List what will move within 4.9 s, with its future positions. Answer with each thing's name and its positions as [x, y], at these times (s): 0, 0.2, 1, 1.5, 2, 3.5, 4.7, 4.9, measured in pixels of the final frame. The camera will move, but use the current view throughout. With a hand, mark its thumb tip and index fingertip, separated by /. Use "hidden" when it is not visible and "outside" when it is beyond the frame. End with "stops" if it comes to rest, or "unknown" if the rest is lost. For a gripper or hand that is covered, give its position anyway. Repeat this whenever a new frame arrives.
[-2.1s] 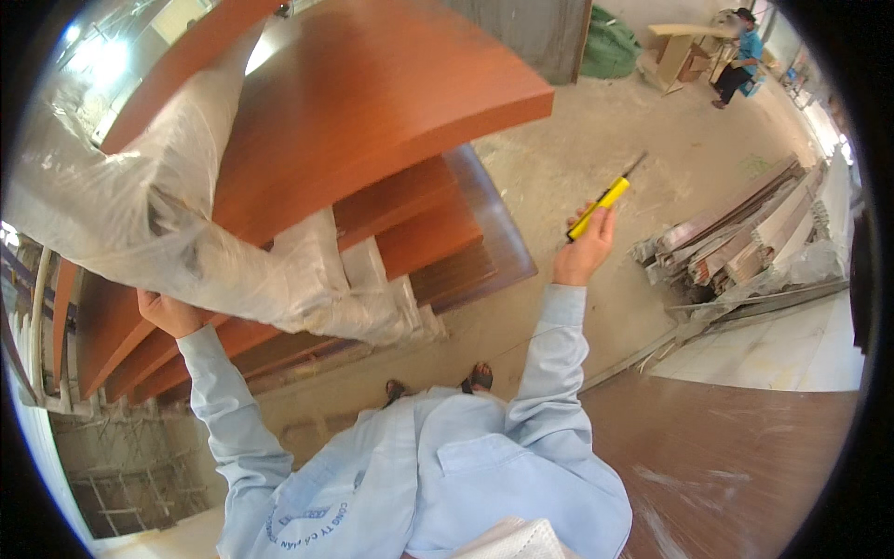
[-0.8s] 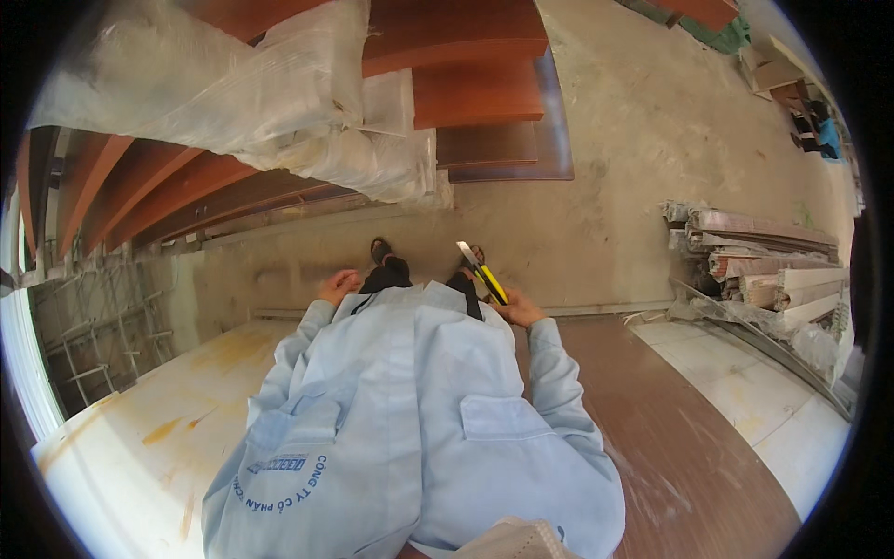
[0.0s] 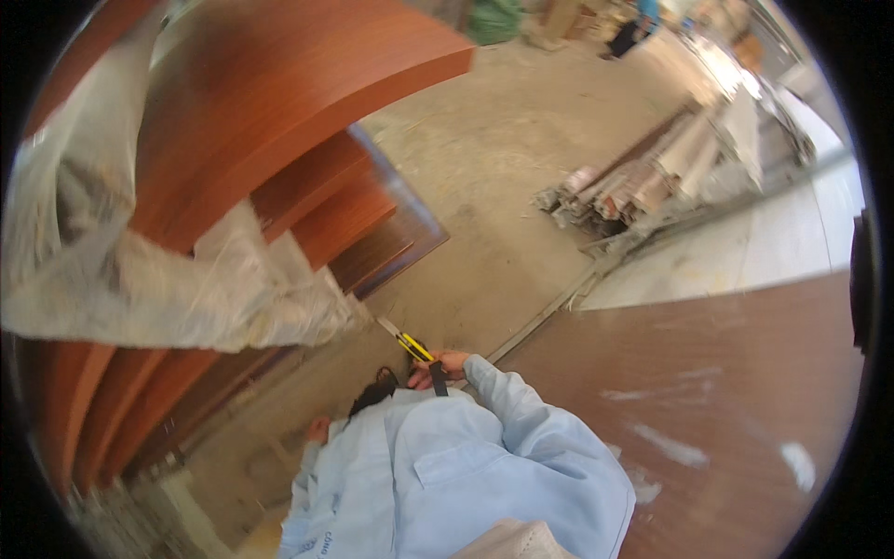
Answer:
yellow and black utility knife: [413, 345] [415, 353] [522, 245] [562, 204] [566, 189] [541, 154] [534, 155] [492, 140]
left hand: [330, 412]/[330, 410] [325, 403]/[325, 404] [460, 308]/[465, 318] [426, 174]/[429, 180] [409, 252]/[408, 257] [427, 226]/[429, 241] [463, 237]/[463, 244] [450, 233]/[451, 238]
right hand: [416, 364]/[410, 366] [427, 381]/[425, 380] [532, 265]/[526, 273] [561, 216]/[551, 222] [561, 200]/[560, 205] [545, 161]/[550, 166] [538, 165]/[542, 170] [498, 149]/[502, 153]

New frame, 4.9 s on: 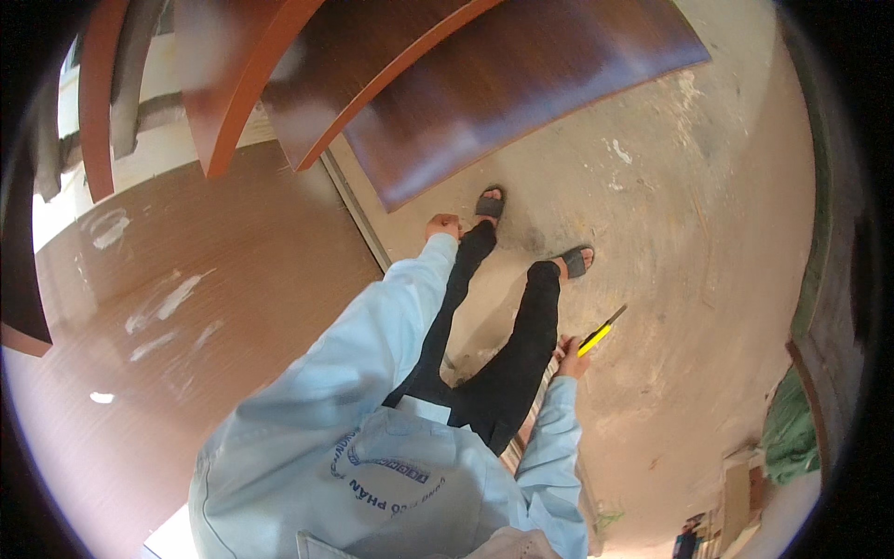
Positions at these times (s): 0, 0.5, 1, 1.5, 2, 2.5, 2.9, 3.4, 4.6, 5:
yellow and black utility knife: [598, 334] [635, 180] [633, 123] [621, 115] [620, 102] [625, 223] [591, 322] [584, 335] [581, 332] [577, 329]
left hand: [457, 214]/[454, 213] [452, 198]/[468, 189] [454, 164]/[461, 150] [446, 160]/[452, 147] [440, 156]/[442, 143] [450, 170]/[457, 155] [534, 275]/[535, 273] [425, 194]/[420, 165] [478, 309]/[465, 293] [423, 265]/[408, 252]
right hand: [576, 335]/[569, 337] [636, 172]/[621, 164] [632, 103]/[623, 95] [626, 91]/[618, 88] [620, 83]/[613, 76] [627, 211]/[613, 214] [575, 338]/[576, 336] [567, 347]/[568, 347] [565, 343]/[566, 345] [562, 339]/[565, 343]

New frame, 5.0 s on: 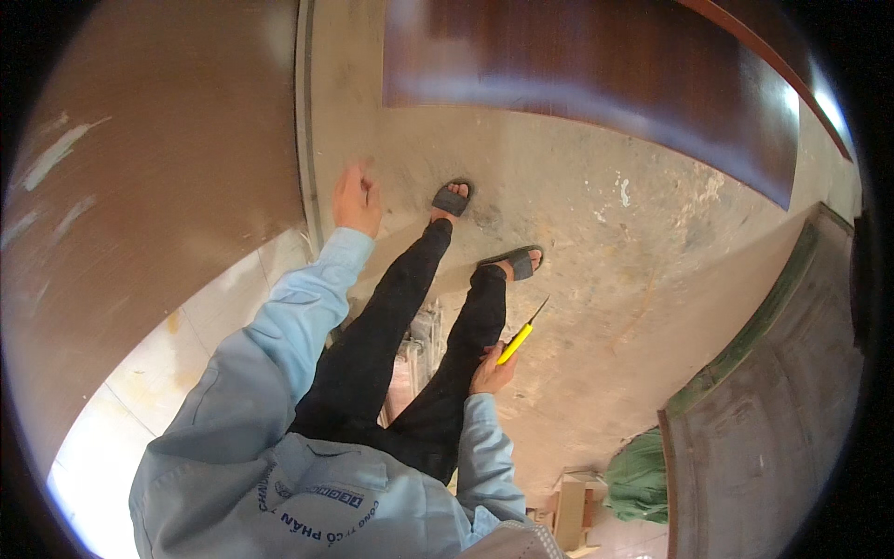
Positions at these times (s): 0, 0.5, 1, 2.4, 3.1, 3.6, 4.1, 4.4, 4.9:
yellow and black utility knife: [518, 338] [519, 390] [559, 414] [751, 367] [807, 312] [844, 235] hidden hidden hidden
left hand: [378, 193]/[365, 168] [375, 249]/[353, 262] [572, 239]/[533, 228] [654, 305]/[633, 314] [783, 192]/[774, 196] [777, 159]/[764, 161] [805, 100]/[794, 101] unknown
right hand: [500, 341]/[498, 346] [505, 384]/[493, 382] [563, 405]/[553, 404] [751, 367]/[737, 380] [808, 311]/[796, 319] [847, 238]/[836, 239] unknown

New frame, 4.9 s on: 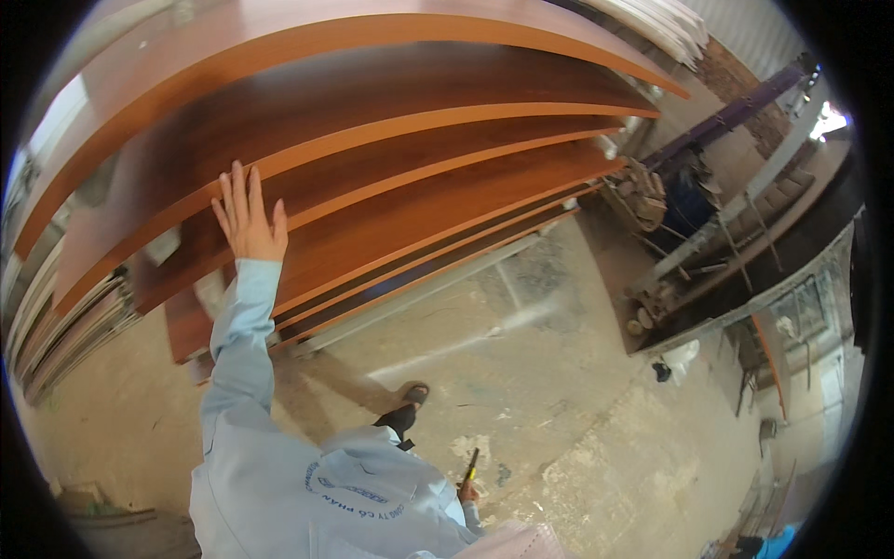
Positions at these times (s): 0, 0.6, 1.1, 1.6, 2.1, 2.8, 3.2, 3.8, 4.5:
yellow and black utility knife: [469, 472] [518, 466] [553, 427] [577, 421] [605, 399] [654, 289] [684, 179] [671, 106] [651, 169]
left hand: [274, 199]/[254, 167] [455, 390]/[453, 391] [451, 297]/[444, 289] [549, 31]/[534, 15] [519, 26]/[494, 6] [610, 59]/[612, 46] [651, 85]/[659, 73] [660, 81]/[658, 73] [654, 82]/[654, 67]
right hand: [471, 476]/[458, 483] [515, 469]/[497, 475] [550, 425]/[533, 435] [581, 420]/[566, 431] [609, 404]/[593, 405] [654, 296]/[651, 294] [681, 190]/[688, 184] [670, 116]/[675, 110] [654, 168]/[649, 170]

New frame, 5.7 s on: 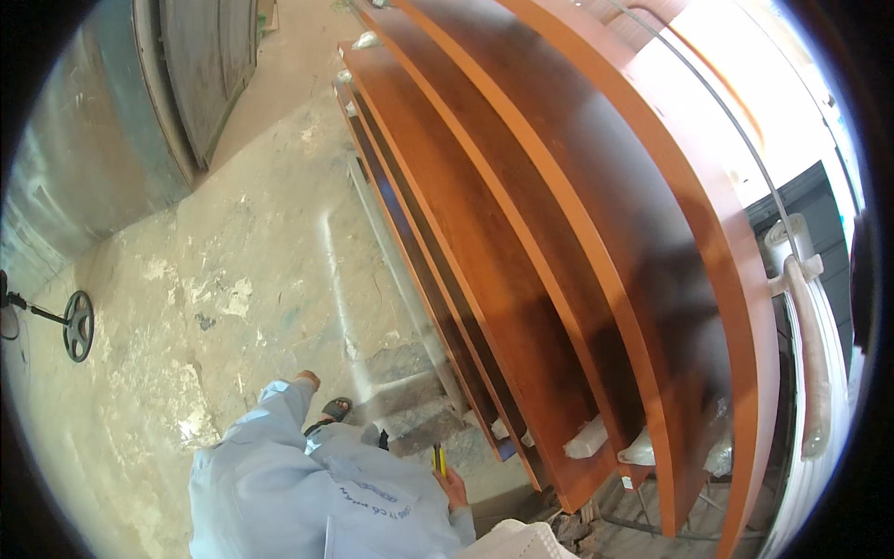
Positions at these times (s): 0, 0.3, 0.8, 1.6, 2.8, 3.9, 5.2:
yellow and black utility knife: [440, 461] [418, 395] [488, 387] [594, 399] [599, 380] [589, 339] [544, 241]
left hand: [320, 382]/[316, 381] [316, 398]/[316, 398] [324, 375]/[325, 378] [312, 374]/[310, 376] [286, 355]/[285, 357] [286, 362]/[285, 364] [251, 324]/[253, 327]
right hand: [435, 471]/[433, 472] [413, 412]/[409, 408] [471, 406]/[476, 382] [578, 407]/[579, 396] [591, 382]/[591, 366] [578, 345]/[576, 331] [532, 243]/[534, 236]

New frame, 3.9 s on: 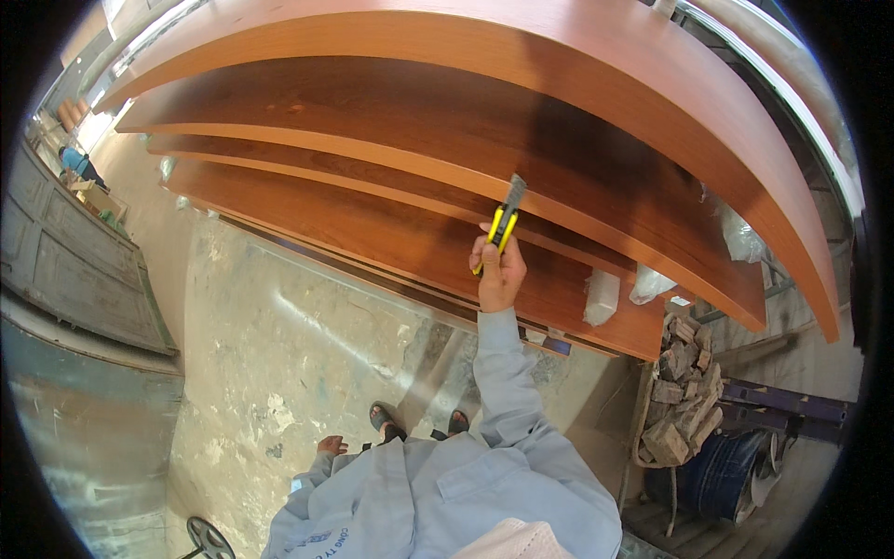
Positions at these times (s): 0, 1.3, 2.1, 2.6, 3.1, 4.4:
yellow and black utility knife: [501, 225] [382, 186] [410, 190] [366, 177] [372, 188] [351, 183]
left hand: [340, 433]/[342, 434] [295, 429]/[299, 430] [276, 410]/[279, 409] [284, 407]/[285, 406] [277, 418]/[279, 417] [240, 333]/[242, 332]
right hand: [492, 242]/[486, 228] [373, 199]/[375, 189] [393, 204]/[397, 189] [351, 190]/[355, 180] [352, 195]/[360, 182] [332, 191]/[348, 180]

